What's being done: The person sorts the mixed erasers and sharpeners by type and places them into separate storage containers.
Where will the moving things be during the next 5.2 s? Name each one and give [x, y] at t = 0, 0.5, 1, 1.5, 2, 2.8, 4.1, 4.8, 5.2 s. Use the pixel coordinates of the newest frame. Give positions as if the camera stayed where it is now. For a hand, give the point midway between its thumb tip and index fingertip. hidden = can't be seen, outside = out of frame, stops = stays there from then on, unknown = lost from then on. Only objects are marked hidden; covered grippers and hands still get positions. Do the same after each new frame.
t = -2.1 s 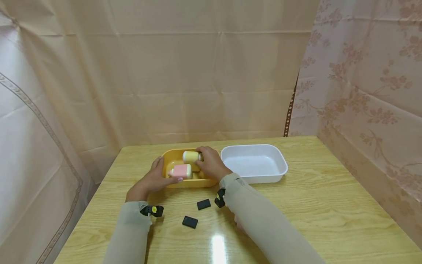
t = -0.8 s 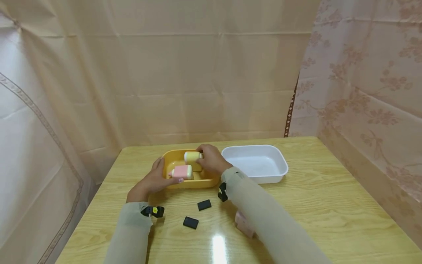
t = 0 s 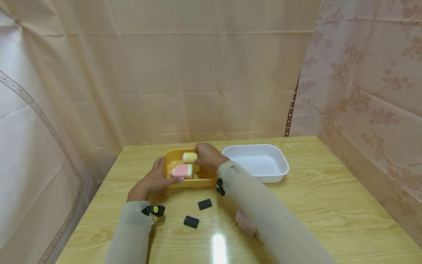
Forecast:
right hand: [195, 159] [199, 157] [203, 155] [206, 156] [212, 159] [223, 175] [247, 202] [246, 213] [248, 213]

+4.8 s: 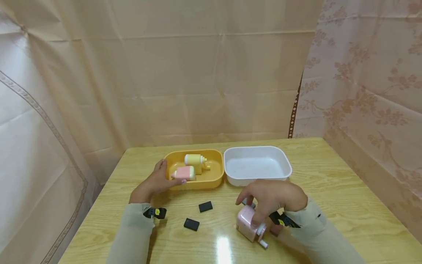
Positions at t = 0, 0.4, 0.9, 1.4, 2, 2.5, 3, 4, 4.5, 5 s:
lilac-pink crank pencil sharpener: [250, 224] [250, 224] [249, 223] [250, 223] [247, 218] [245, 212] [241, 206] [231, 180] [226, 169] [219, 160]
right hand: [246, 216] [248, 215] [248, 220] [253, 223] [247, 216] [245, 209] [240, 203] [231, 180] [226, 167] [219, 158]

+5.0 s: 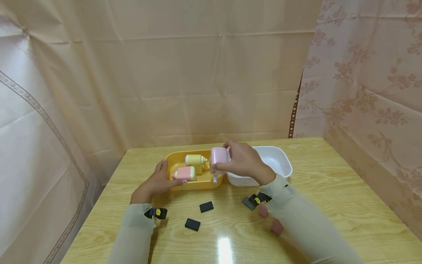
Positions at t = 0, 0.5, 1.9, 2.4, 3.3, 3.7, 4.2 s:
lilac-pink crank pencil sharpener: [220, 160] [217, 158] [213, 165] [212, 166] stops
right hand: [219, 158] [216, 158] [213, 167] [213, 170] [213, 171] [213, 174] [223, 166]

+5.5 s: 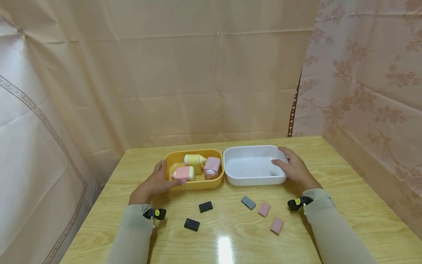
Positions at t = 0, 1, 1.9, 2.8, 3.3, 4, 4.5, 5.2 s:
black eraser: [206, 207] [206, 207] [206, 207] [206, 206] [206, 206] [208, 203] [211, 198] [214, 183]
left hand: [175, 169] [176, 169] [204, 196] [205, 209] [205, 209] [207, 206] [211, 200] [213, 184]

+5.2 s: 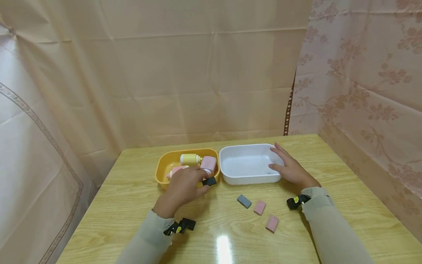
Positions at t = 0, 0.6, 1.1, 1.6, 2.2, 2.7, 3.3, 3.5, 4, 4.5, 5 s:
black eraser: [210, 182] [210, 174] [216, 170] [222, 167] [228, 166] [231, 165] [234, 164] [234, 165] [235, 166] [235, 166] [242, 176]
left hand: [209, 183] [210, 176] [216, 173] [221, 169] [228, 168] [231, 167] stops

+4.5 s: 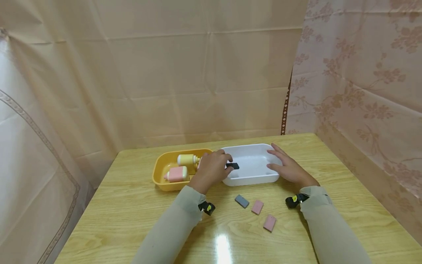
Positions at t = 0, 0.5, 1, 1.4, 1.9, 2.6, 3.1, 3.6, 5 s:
black eraser: [233, 166] [239, 176] stops
left hand: [233, 166] [232, 167] [230, 170] [229, 172] [232, 177] [233, 182] [238, 188] [241, 193] [240, 202]

